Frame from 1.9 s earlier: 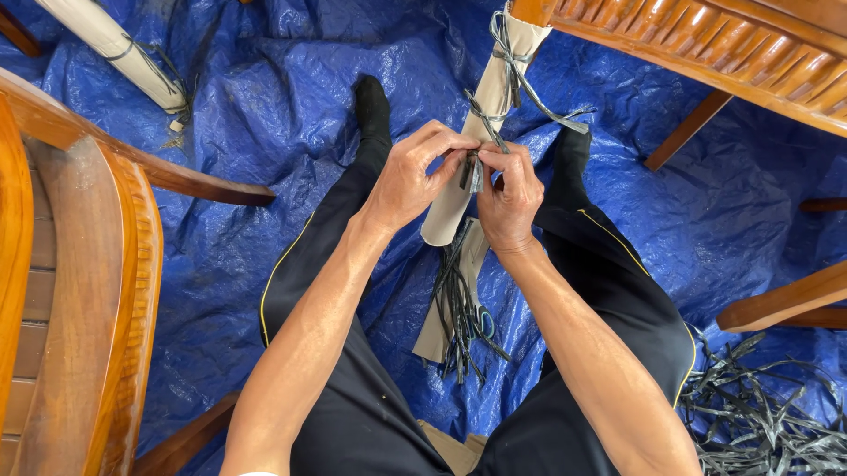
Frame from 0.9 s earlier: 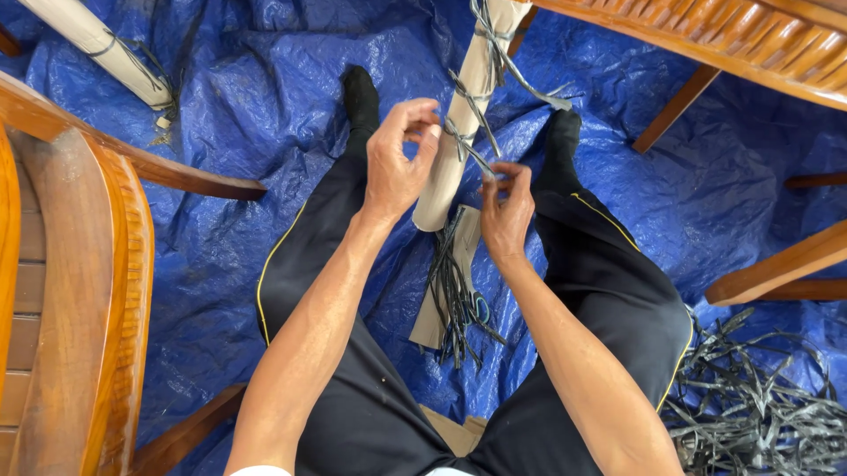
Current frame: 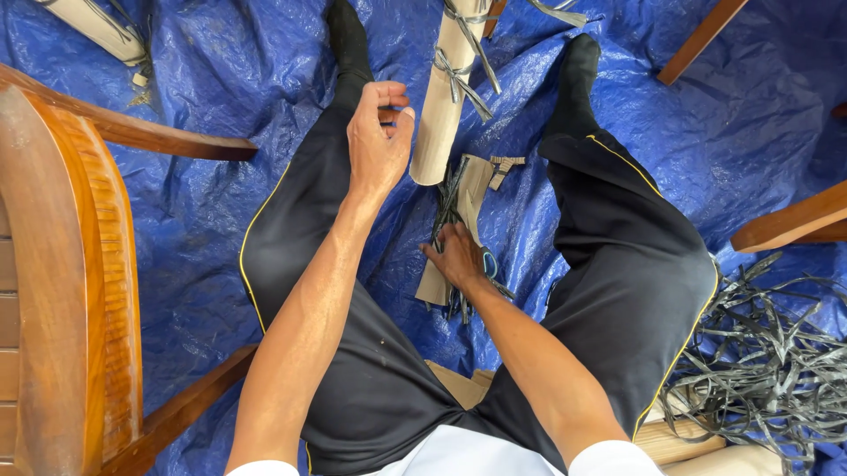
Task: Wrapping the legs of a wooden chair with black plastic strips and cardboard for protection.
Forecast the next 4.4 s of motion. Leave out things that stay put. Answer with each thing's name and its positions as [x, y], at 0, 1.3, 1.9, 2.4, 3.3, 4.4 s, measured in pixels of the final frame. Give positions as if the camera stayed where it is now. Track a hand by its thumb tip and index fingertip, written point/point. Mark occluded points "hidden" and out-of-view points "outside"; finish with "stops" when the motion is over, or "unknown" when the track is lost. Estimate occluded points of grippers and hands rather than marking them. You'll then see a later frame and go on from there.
black plastic strip: [446, 231] [466, 107] [480, 102] [443, 194] [471, 134] [480, 145]
left hand: [409, 111]/[403, 89] [412, 84]/[437, 87] [393, 87]/[384, 72] [450, 152]/[464, 152] [472, 144]/[465, 132] [480, 160]/[479, 131]
right hand: [422, 248]/[443, 242] [463, 104]/[454, 105] [490, 124]/[485, 128] [447, 217]/[447, 221] [471, 152]/[470, 150] [478, 156]/[486, 150]

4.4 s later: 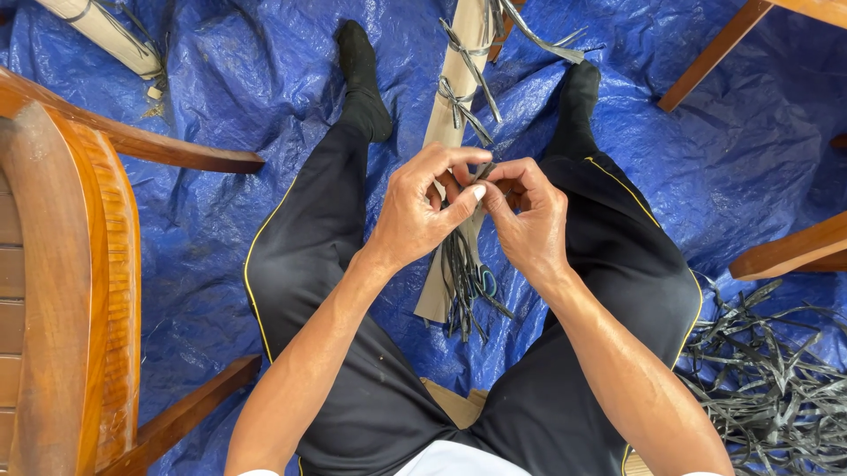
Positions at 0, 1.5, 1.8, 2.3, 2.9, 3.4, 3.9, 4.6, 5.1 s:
black plastic strip: [482, 175] [485, 173] [484, 173] [483, 171] [483, 173] [487, 174] [446, 163] [265, 98] [414, 225]
split-off black plastic strip: hidden hidden hidden hidden hidden hidden [561, 150] [545, 224] [516, 292]
left hand: [480, 191]/[480, 163] [475, 182]/[475, 167] [473, 182]/[471, 167] [472, 182]/[466, 169] [471, 186]/[462, 177] [483, 185]/[470, 181] [383, 132]/[386, 134] [77, 91]/[94, 94] [390, 179]/[387, 175]
right hand: [479, 184]/[488, 179] [485, 182]/[488, 174] [486, 182]/[491, 178] [480, 184]/[487, 183] [481, 186]/[490, 187] [487, 185]/[491, 188] [546, 159]/[543, 163] [556, 224]/[567, 218] [434, 226]/[436, 185]

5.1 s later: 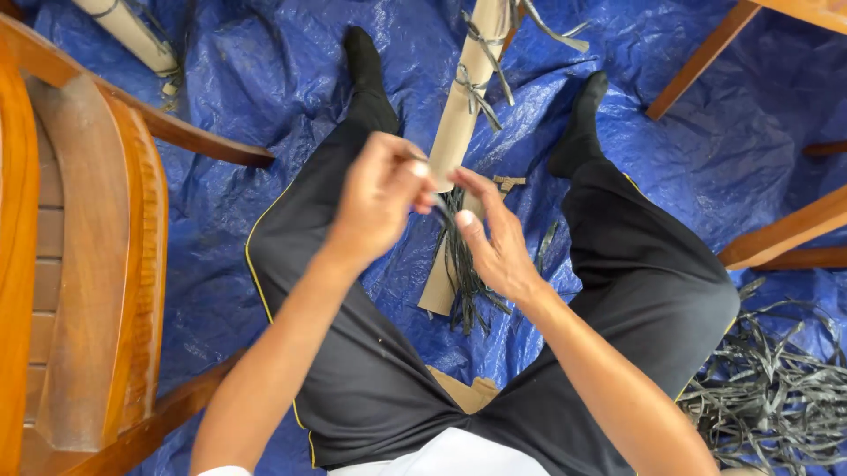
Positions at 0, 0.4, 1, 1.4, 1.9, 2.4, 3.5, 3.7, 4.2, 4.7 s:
black plastic strip: [441, 205] [513, 141] [418, 112] [404, 116] [460, 139] [450, 130] [451, 128] [451, 124] [459, 129] [452, 124]
left hand: [421, 161]/[417, 158] [421, 118]/[419, 110] [409, 101]/[422, 105] [407, 118]/[410, 127] [465, 157]/[463, 149] [441, 104]/[449, 103] [435, 117]/[443, 132] [402, 100]/[420, 112] [400, 83]/[410, 103] [412, 74]/[411, 98]
right hand: [458, 208]/[458, 171] [517, 158]/[506, 167] [480, 140]/[478, 149] [485, 172]/[471, 145] [469, 144]/[461, 125] [448, 145]/[455, 150] [477, 132]/[483, 140] [501, 128]/[496, 138] [463, 161]/[478, 163] [468, 126]/[470, 142]

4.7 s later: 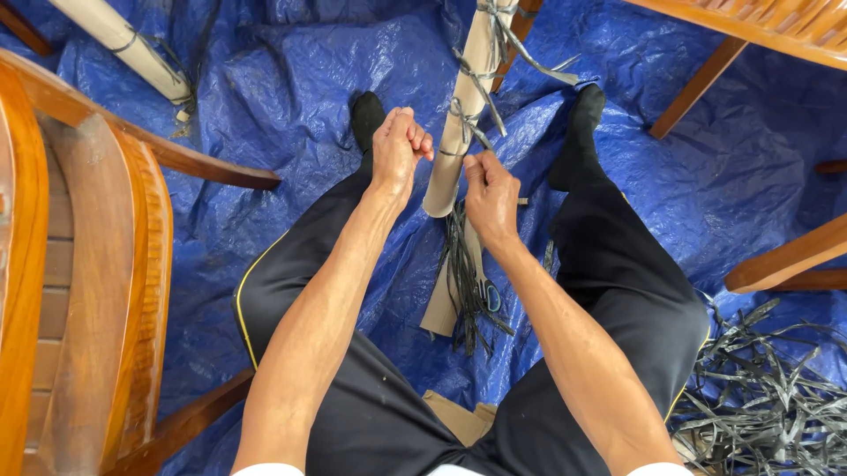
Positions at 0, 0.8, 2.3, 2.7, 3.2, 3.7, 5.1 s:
left hand: [411, 105]/[411, 128] [448, 155]/[438, 156] [449, 160]/[445, 164] [450, 162]/[449, 153] [433, 137]/[431, 134] [432, 146]/[430, 131] [431, 135]/[428, 120]
right hand: [468, 156]/[471, 171] [470, 158]/[465, 168] [462, 163]/[452, 168] [465, 149]/[453, 166] [472, 154]/[458, 166] [496, 226]/[490, 227] [464, 263]/[470, 262]

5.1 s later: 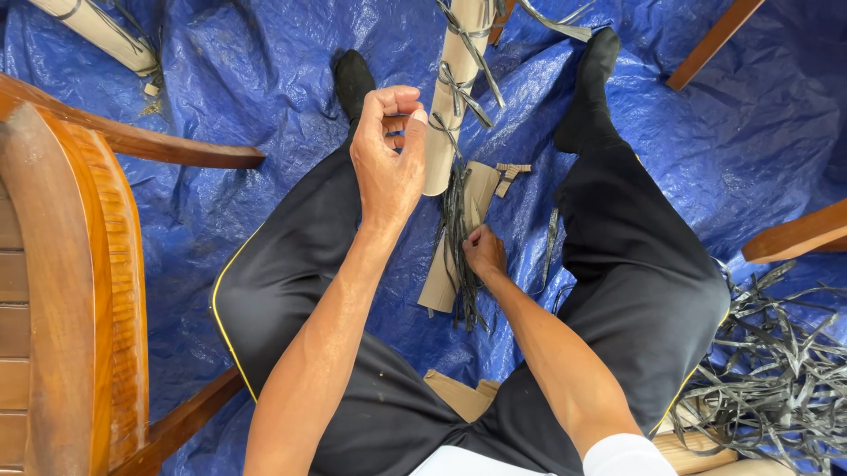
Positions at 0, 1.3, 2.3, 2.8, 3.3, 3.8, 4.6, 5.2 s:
black plastic strip: [470, 241] [502, 176] [515, 169] [513, 170] [511, 169] [512, 172] [348, 131] [409, 141]
split-off black plastic strip: hidden hidden hidden hidden hidden hidden [585, 213] [526, 227]
left hand: [420, 114]/[416, 97] [493, 158]/[494, 139] [509, 190]/[501, 185] [506, 189]/[501, 179] [504, 188]/[499, 176] [503, 189]/[498, 186] [182, 88]/[193, 88] [396, 113]/[394, 110]
right hand: [465, 241]/[472, 239] [514, 208]/[504, 220] [516, 179]/[515, 177] [518, 181]/[515, 176] [511, 183]/[512, 183] [511, 185]/[513, 186] [617, 179]/[614, 180] [541, 163]/[533, 165]

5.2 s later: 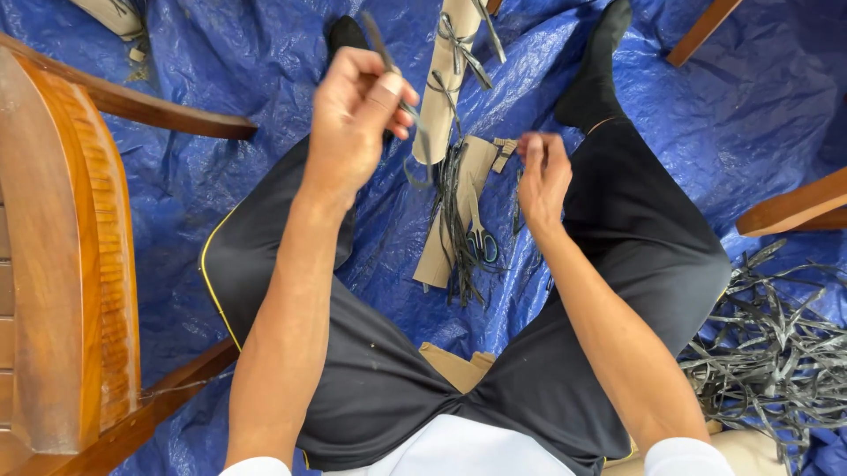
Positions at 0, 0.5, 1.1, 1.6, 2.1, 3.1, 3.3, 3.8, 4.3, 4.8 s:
black plastic strip: [404, 103] [505, 87] [445, 113] [409, 119] [412, 149] [417, 147] [421, 147] [429, 140] [436, 147] [438, 129]
left hand: [391, 74]/[389, 71] [418, 81]/[421, 78] [409, 91]/[426, 93] [388, 111]/[396, 116] [396, 125]/[401, 124] [432, 164]/[426, 155] [442, 161]/[436, 156] [420, 139]/[423, 133] [430, 134]/[435, 137] [403, 105]/[402, 109]
right hand: [535, 137]/[527, 140] [545, 112]/[531, 127] [454, 112]/[451, 116] [470, 152]/[470, 145] [427, 172]/[423, 158] [432, 148]/[427, 132] [433, 157]/[424, 132] [444, 160]/[426, 142] [433, 151]/[441, 148] [461, 141]/[472, 151]

